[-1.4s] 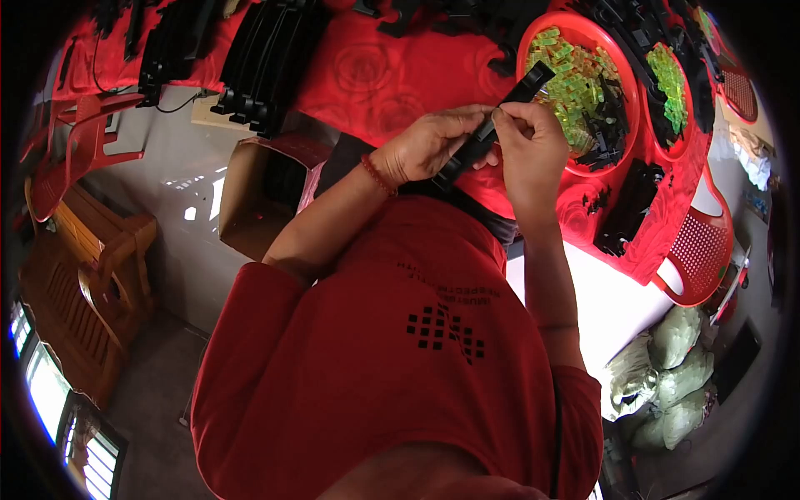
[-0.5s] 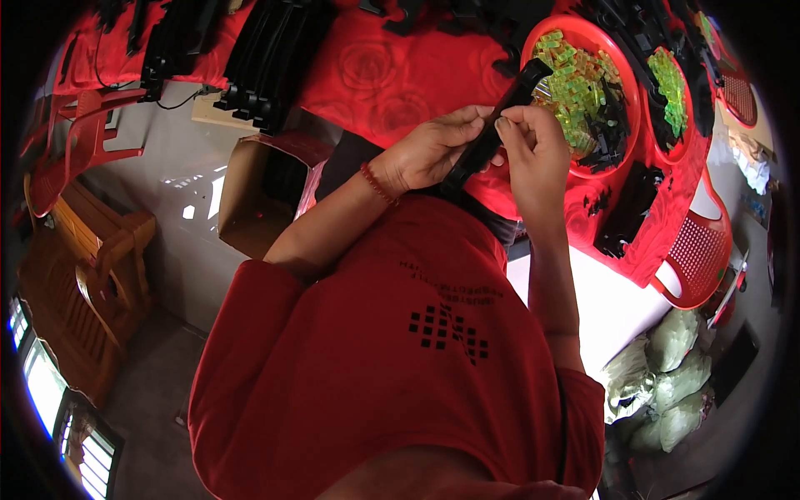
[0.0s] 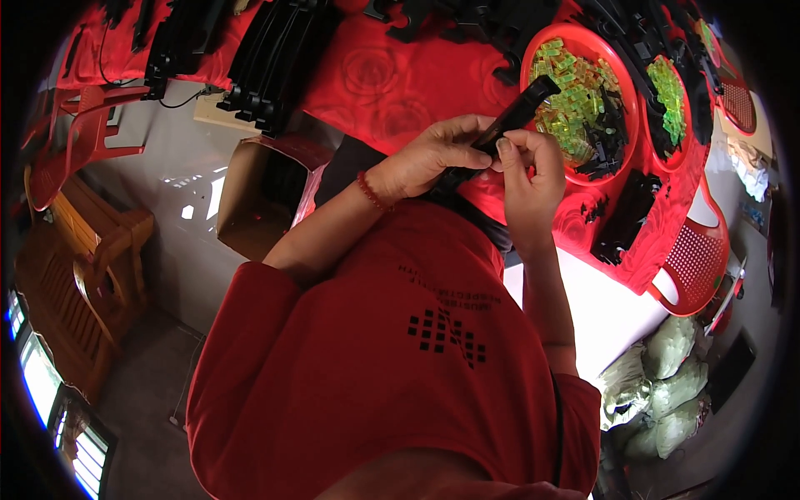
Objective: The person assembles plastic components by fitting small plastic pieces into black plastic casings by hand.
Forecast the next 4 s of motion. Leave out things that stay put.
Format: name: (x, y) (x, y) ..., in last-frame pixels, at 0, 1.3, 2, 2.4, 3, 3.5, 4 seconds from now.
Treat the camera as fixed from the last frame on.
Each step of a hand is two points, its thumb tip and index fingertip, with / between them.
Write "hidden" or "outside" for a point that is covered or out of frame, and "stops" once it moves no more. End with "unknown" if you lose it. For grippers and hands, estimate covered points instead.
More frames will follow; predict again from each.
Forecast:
long black plastic casing: (495, 132) (491, 131) (478, 132) stops
small black plastic insert: hidden hidden hidden (514, 160) (511, 144) stops
left hand: (489, 157)/(505, 132) (486, 159)/(498, 118) (458, 122)/(490, 118) (458, 124)/(490, 119) (465, 126)/(492, 120) stops
right hand: (503, 144)/(508, 139) (492, 157)/(497, 143) (524, 158)/(506, 154) (523, 161)/(513, 146) (527, 147)/(529, 124) (518, 143)/(527, 117) (519, 137)/(526, 144)

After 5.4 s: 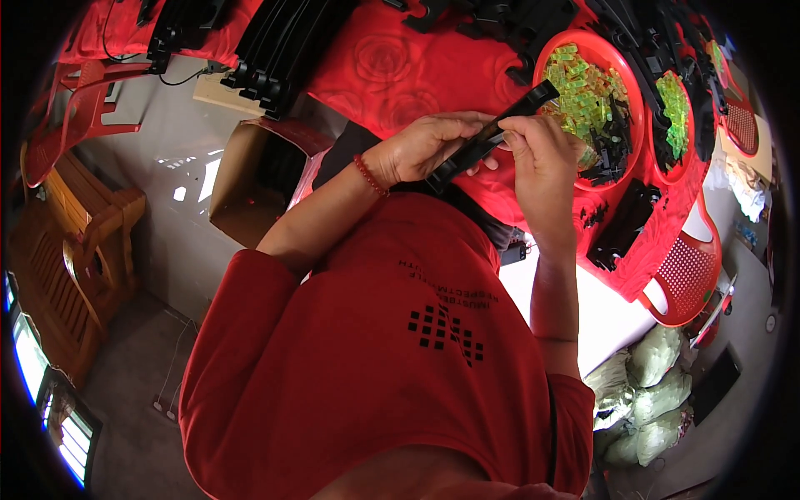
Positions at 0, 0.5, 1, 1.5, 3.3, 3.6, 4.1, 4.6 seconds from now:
long black plastic casing: (491, 135) (491, 137) (488, 140) (475, 142) (476, 141) (480, 142) (487, 159) (489, 155)
left hand: (475, 123)/(502, 126) (478, 126)/(503, 128) (481, 127)/(502, 142) (469, 150)/(476, 155) (473, 146)/(479, 135) (471, 147)/(478, 138) (479, 160)/(478, 158) (485, 159)/(488, 157)
right hand: (506, 134)/(506, 126) (504, 129)/(508, 124) (500, 123)/(507, 123) (486, 135)/(490, 129) (490, 144)/(527, 119) (485, 151)/(519, 121) (477, 175)/(526, 153) (487, 170)/(528, 150)

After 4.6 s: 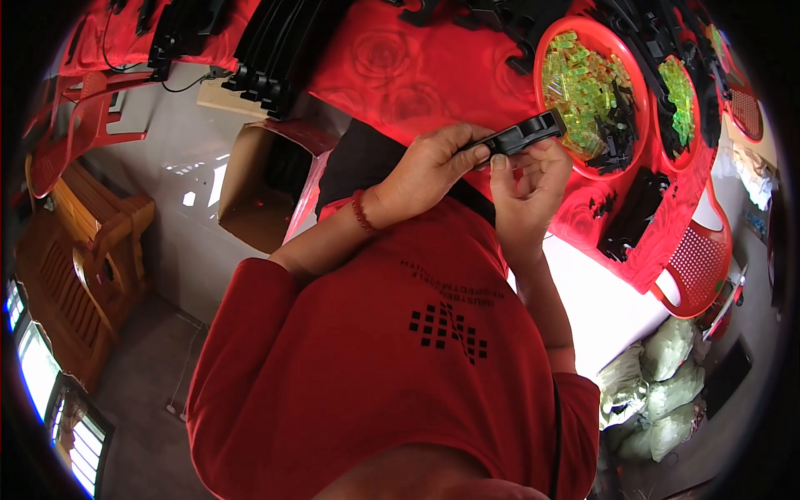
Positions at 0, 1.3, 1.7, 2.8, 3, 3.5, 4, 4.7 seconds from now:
long black plastic casing: (492, 145) (495, 147) (499, 101) (505, 136) (503, 139) (495, 146) (495, 158) (472, 74)
left hand: (488, 150)/(491, 148) (484, 122)/(481, 123) (471, 121)/(460, 98) (497, 142)/(496, 127) (493, 147)/(492, 138) (492, 151)/(489, 147) (448, 80)/(498, 115) (454, 80)/(481, 67)
right hand: (491, 161)/(531, 139) (542, 147)/(544, 129) (557, 152)/(563, 136) (578, 132)/(583, 92) (563, 133)/(571, 101) (548, 143)/(556, 109) (580, 131)/(573, 107) (483, 170)/(508, 142)

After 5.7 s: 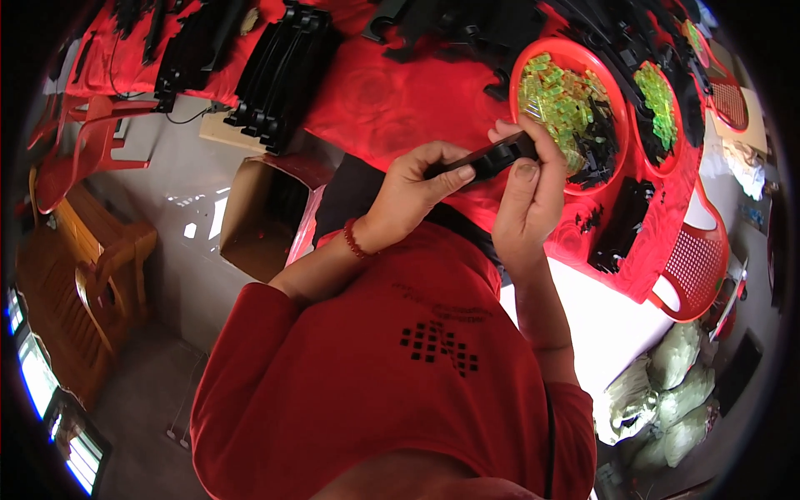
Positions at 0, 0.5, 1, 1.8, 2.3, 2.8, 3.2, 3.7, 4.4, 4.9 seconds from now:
long black plastic casing: (472, 164) (475, 176) (475, 174) (459, 192) (461, 200) (471, 163) (472, 160) (463, 179) (449, 149) (442, 129)
left hand: (467, 171)/(470, 163) (466, 181)/(465, 178) (467, 181)/(477, 171) (453, 195)/(447, 178) (451, 202)/(449, 195) (464, 165)/(470, 168) (459, 165)/(463, 158) (451, 180)/(452, 171) (444, 150)/(436, 152) (444, 128)/(449, 142)
right hand: (519, 159)/(521, 121) (524, 170)/(525, 140) (548, 152)/(535, 127) (501, 193)/(513, 163) (498, 200)/(511, 171) (530, 146)/(530, 132) (530, 156)/(535, 131) (503, 183)/(517, 154) (541, 105)/(535, 106) (546, 70)/(556, 58)

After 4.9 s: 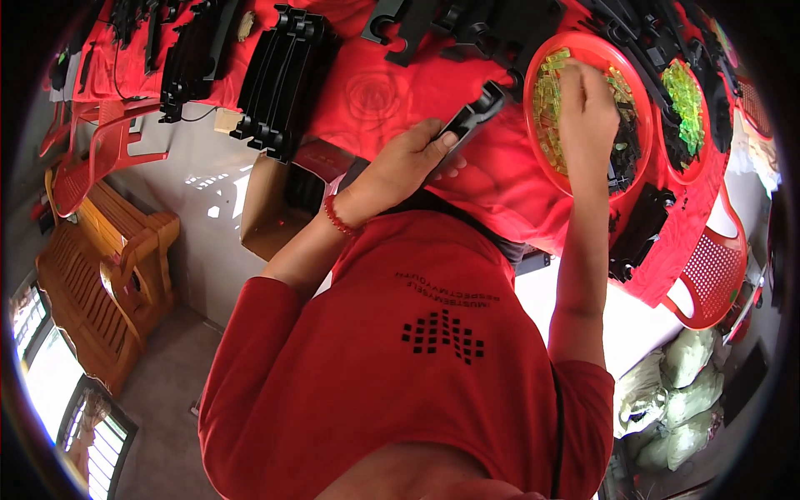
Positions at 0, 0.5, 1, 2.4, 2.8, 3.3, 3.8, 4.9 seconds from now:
long black plastic casing: (450, 135) (467, 171) (466, 178) (453, 165) (458, 166) (456, 168) (461, 173) (465, 180)
left hand: (452, 135)/(458, 147) (462, 140)/(484, 176) (442, 212)/(474, 174) (449, 179)/(441, 165) (456, 177)/(452, 164) (453, 171)/(448, 164) (457, 177)/(453, 174) (460, 185)/(450, 192)
right hand: (563, 72)/(575, 57) (514, 120)/(514, 101) (515, 131)/(513, 106) (456, 173)/(465, 162) (468, 169)/(474, 169) (478, 164)/(484, 155) (473, 174)/(490, 157) (476, 179)/(480, 178)

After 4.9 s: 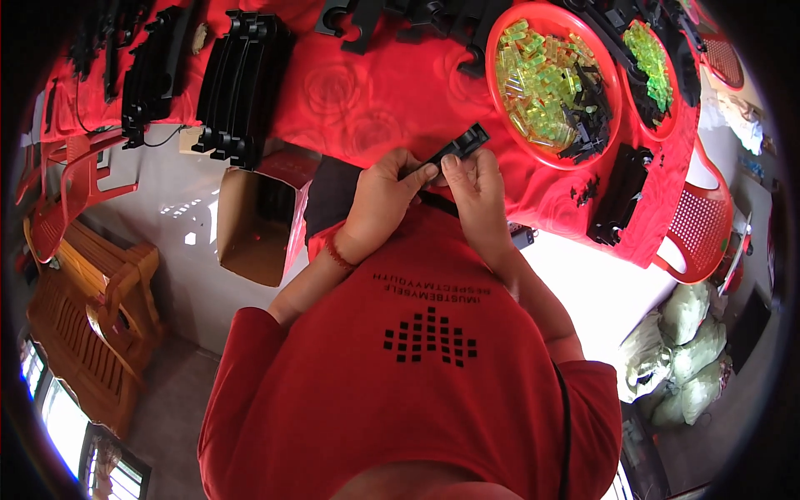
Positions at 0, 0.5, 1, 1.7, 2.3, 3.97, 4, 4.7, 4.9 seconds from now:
long black plastic casing: (436, 162) (437, 157) (438, 162) (441, 159) (432, 171) (441, 165) (440, 166) (429, 154) (417, 157)
left hand: (432, 168)/(422, 177) (434, 164)/(427, 170) (432, 166)/(418, 171) (432, 170)/(434, 160) (427, 177)/(398, 151) (428, 182)/(441, 151) (429, 186)/(444, 153) (420, 168)/(417, 153) (413, 167)/(413, 161)
right hand: (448, 160)/(452, 159) (453, 151)/(455, 149) (445, 153)/(452, 154) (453, 152)/(462, 146) (438, 181)/(462, 155) (465, 129)/(462, 138) (465, 127)/(462, 138) (433, 158)/(451, 128) (414, 173)/(440, 128)

